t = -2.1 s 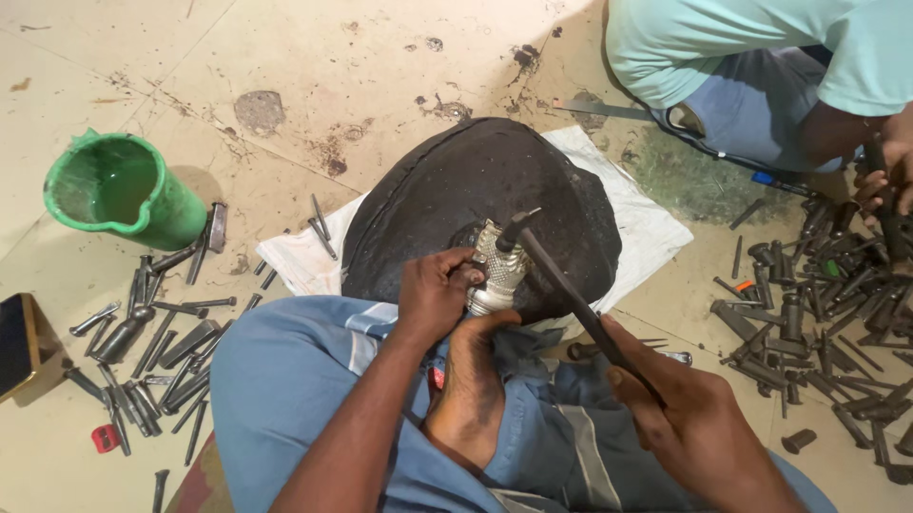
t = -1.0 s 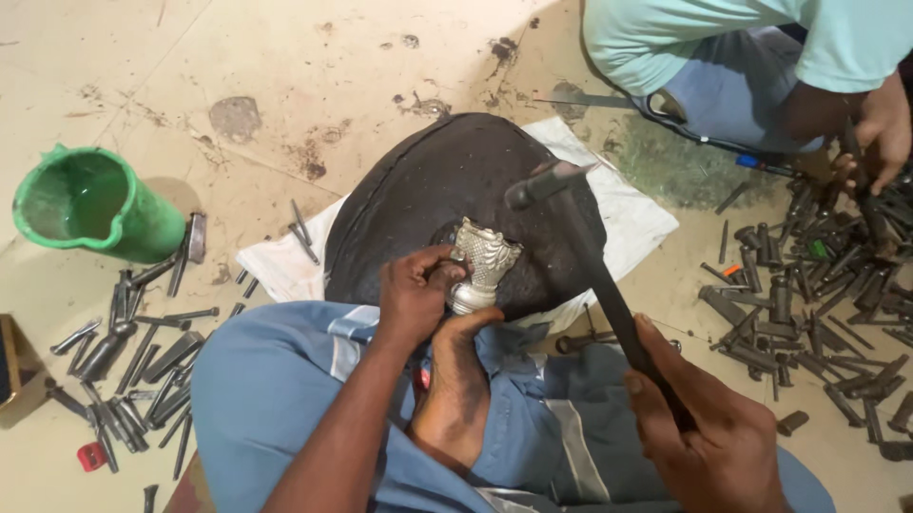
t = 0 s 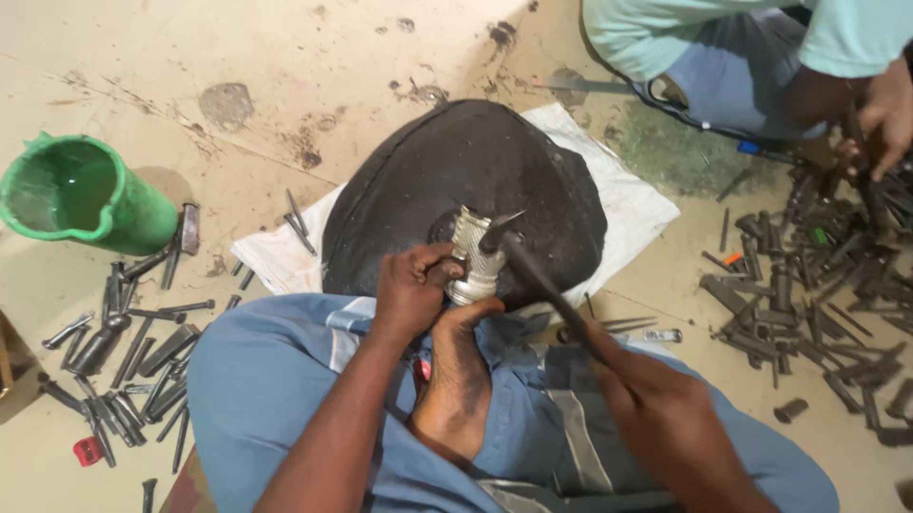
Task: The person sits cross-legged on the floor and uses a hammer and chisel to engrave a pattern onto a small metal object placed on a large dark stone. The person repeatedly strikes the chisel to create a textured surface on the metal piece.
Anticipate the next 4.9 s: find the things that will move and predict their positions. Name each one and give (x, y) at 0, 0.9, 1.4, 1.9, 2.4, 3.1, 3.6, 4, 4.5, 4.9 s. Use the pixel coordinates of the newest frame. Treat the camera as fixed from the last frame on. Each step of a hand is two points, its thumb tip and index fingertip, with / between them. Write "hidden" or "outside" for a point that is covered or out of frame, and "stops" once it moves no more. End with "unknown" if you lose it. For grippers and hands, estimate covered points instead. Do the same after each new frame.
dark metal hammer: (556, 301) (561, 309) (646, 281) (571, 314) (677, 282) (598, 317) (847, 346) (855, 354) (597, 317) (696, 291)
right hand: (607, 373)/(605, 330) (595, 380)/(603, 332) (659, 375)/(673, 323) (596, 391)/(611, 340) (679, 376)/(693, 331) (590, 384)/(594, 361) (712, 406)/(691, 414) (725, 410)/(713, 400) (600, 412)/(616, 363) (687, 393)/(706, 346)

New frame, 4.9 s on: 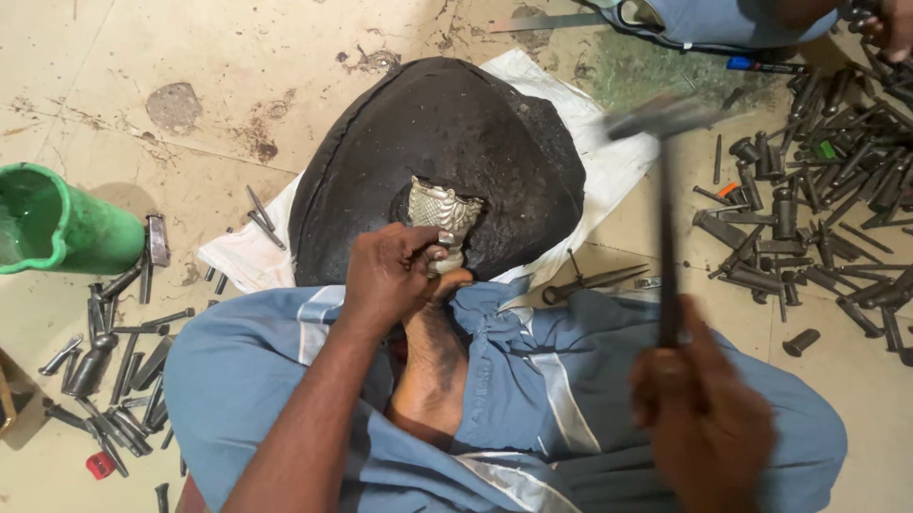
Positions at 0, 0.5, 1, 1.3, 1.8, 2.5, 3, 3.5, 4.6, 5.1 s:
dark metal hammer: (669, 245) (578, 278) (671, 234) (588, 269) (539, 290) (544, 297) (559, 303) (553, 301) (556, 316) (594, 298)
small steel chisel: (445, 238) (436, 222) (450, 232) (454, 232) (460, 235) (469, 235) (482, 237) (497, 239) (372, 170) (416, 220)
engraved silver metal piece: (444, 224) (444, 224) (444, 224) (444, 224) (444, 224) (444, 224) (444, 224) (444, 224) (438, 247) (417, 247)
left hand: (432, 255)/(436, 232) (436, 240)/(434, 224) (445, 245)/(445, 226) (448, 244)/(446, 225) (461, 250)/(455, 232) (481, 274)/(467, 237) (476, 270)/(469, 251) (487, 244)/(484, 243) (381, 176)/(385, 179) (428, 237)/(420, 224)
right hand: (667, 351)/(684, 300) (590, 365)/(599, 317) (672, 336)/(689, 284) (610, 354)/(625, 315) (578, 368)/(582, 321) (575, 377)/(582, 331) (577, 374)/(588, 332) (568, 377)/(573, 336) (570, 368)/(575, 340) (613, 352)/(619, 326)

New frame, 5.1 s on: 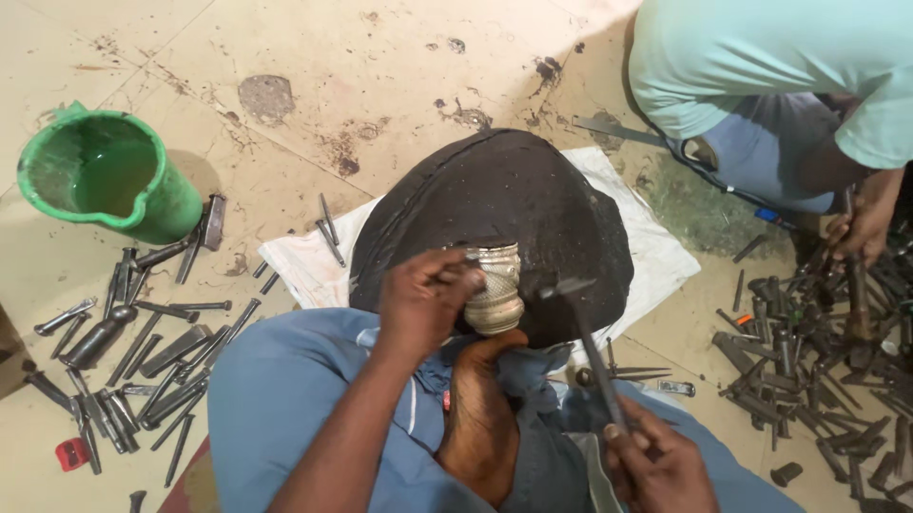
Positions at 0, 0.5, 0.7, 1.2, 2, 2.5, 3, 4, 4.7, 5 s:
dark metal hammer: (599, 370) (643, 314) (699, 266) (702, 242) (696, 240) (706, 246) (668, 270) outside (767, 199) (623, 315)
small steel chisel: (469, 256) (515, 280) (519, 278) (518, 283) (517, 282) (512, 280) (531, 281) (520, 299) stops
left hand: (478, 276)/(470, 261) (521, 292)/(513, 289) (525, 293)/(514, 295) (519, 296)/(514, 288) (519, 295)/(510, 294) (516, 291)/(513, 286) (532, 296)/(526, 281) (520, 306)/(514, 305) stops
right hand: (611, 427)/(615, 403) (704, 411)/(703, 356) (769, 371)/(774, 300) (778, 366)/(771, 305) (744, 375)/(733, 319) (785, 382)/(796, 325) (741, 382)/(754, 326) (813, 376)/(854, 293) (795, 366)/(816, 292) (718, 406)/(695, 341)

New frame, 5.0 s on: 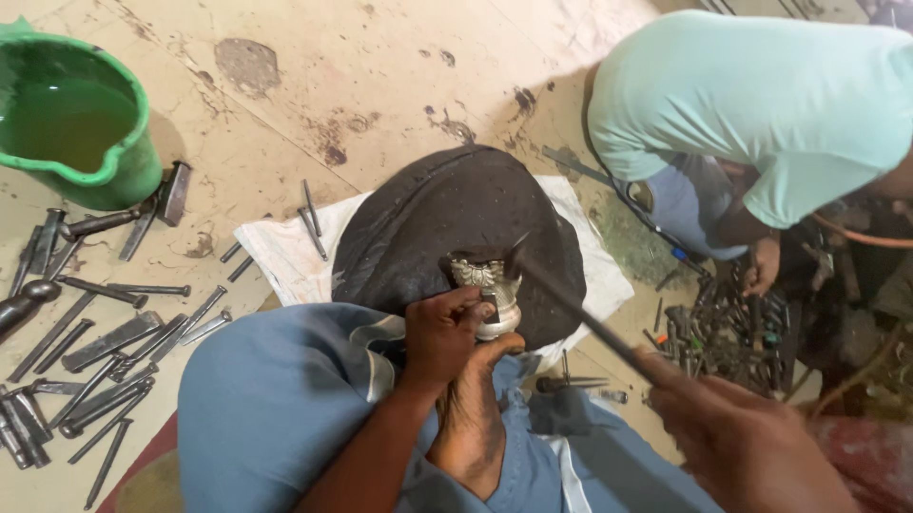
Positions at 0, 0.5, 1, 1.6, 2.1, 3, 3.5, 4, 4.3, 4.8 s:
dark metal hammer: (592, 325) (797, 208) (657, 271) (746, 214) (620, 293) (801, 221) (602, 332) (572, 342) (569, 352) (618, 355)
small steel chisel: (488, 298) (486, 302) (483, 300) (489, 301) (487, 299) (484, 302) (489, 307) (475, 307) (461, 299) (449, 297)
left hand: (492, 306)/(484, 304) (490, 309)/(481, 301) (488, 309)/(481, 296) (492, 308)/(482, 292) (489, 303)/(480, 290) (488, 309)/(477, 295) (500, 326)/(483, 302) (472, 308)/(466, 293) (463, 306)/(448, 291) (453, 309)/(439, 290)
right hand: (667, 407)/(653, 350) (748, 366)/(779, 306) (703, 391)/(708, 326) (746, 378)/(760, 321) (685, 393)/(683, 339) (760, 396)/(783, 331) (651, 427)/(664, 373) (623, 454)/(626, 393) (622, 456)/(626, 406) (628, 427)/(642, 374)

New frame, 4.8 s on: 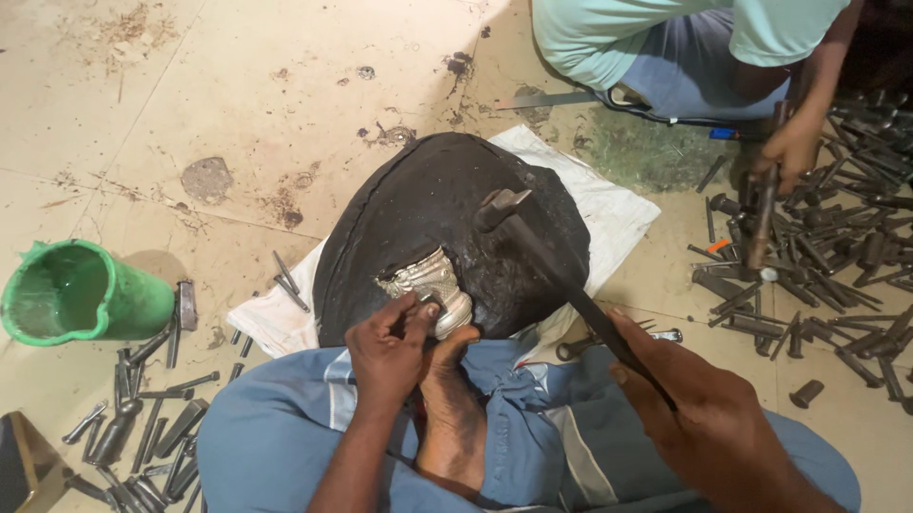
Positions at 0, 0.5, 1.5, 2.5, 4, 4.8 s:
dark metal hammer: (581, 302) (564, 275) (540, 301) (529, 330) (556, 324) (525, 342)
small steel chisel: (424, 298) (438, 303) (438, 302) (439, 296) (447, 283) (313, 258)
left hand: (429, 308)/(414, 294) (439, 310)/(425, 296) (446, 309)/(426, 296) (447, 307)/(434, 300) (457, 296)/(443, 284) (324, 255)/(322, 251)
right hand: (615, 378)/(614, 313) (626, 374)/(617, 310) (591, 393)/(585, 341) (565, 408)/(561, 349) (574, 389)/(575, 332) (540, 393)/(540, 364)

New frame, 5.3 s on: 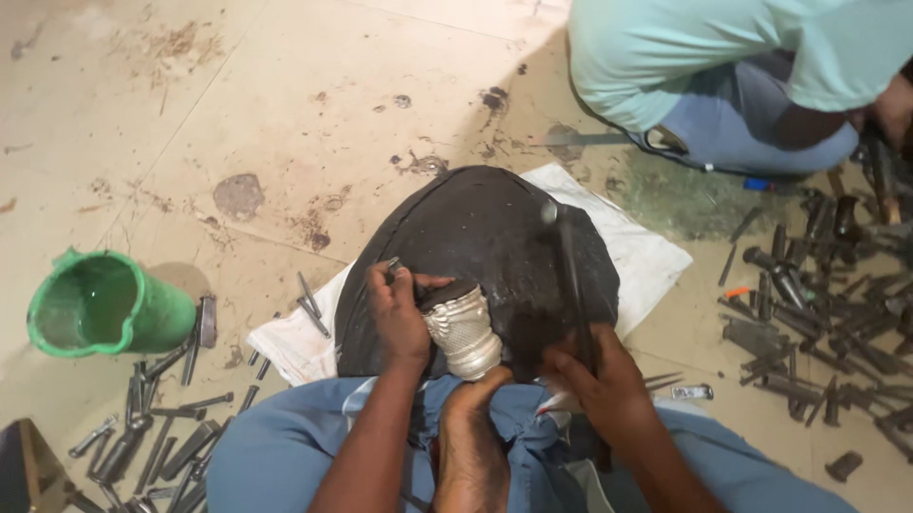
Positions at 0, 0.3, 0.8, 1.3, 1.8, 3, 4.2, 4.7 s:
dark metal hammer: (578, 306) (532, 270) (564, 267) (601, 295) (654, 303) (590, 333) (634, 299) (599, 339)
small steel chisel: (394, 266) (468, 221) (458, 227) (373, 286) (463, 309) (481, 308) (483, 312) (469, 314)
engraved silver metal piece: (464, 332) (489, 334) (498, 330) (475, 328) stops
left hand: (401, 268)/(403, 268) (479, 237)/(456, 216) (464, 243)/(444, 234) (383, 289)/(385, 279) (472, 323)/(475, 307) (476, 307)/(487, 303) (477, 322)/(475, 301) (469, 325)/(470, 307)
right hand: (556, 352)/(565, 340) (515, 318)/(525, 304) (536, 300)/(549, 286) (577, 332)/(588, 303) (702, 402)/(718, 358) (675, 425)/(655, 354) (709, 414)/(704, 340) (675, 436)/(667, 374)

